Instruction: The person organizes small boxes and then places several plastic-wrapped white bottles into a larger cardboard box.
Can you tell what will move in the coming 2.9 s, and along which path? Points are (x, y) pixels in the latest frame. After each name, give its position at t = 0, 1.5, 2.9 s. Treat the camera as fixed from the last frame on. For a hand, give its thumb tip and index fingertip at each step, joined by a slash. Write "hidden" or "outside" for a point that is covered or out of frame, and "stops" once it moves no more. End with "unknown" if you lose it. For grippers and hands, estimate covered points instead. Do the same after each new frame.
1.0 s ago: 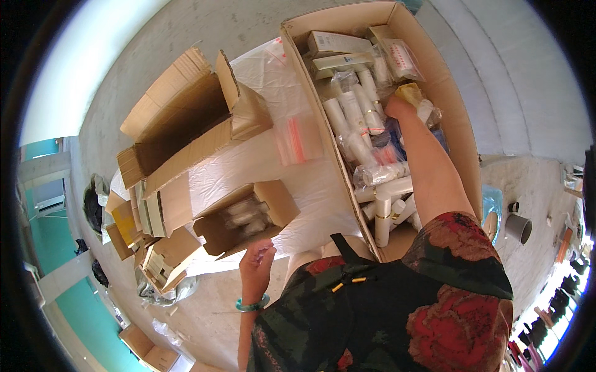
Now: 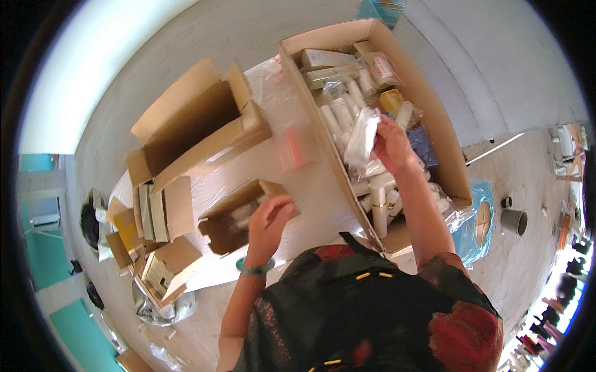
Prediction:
plastic-wrapped white bottle: (362, 138) (260, 225) (246, 221)
left hand: (288, 209)/(289, 202) (254, 220)/(260, 211) (237, 225)/(239, 216)
right hand: (374, 119)/(369, 118) (277, 238)/(268, 223) (287, 222)/(283, 215)

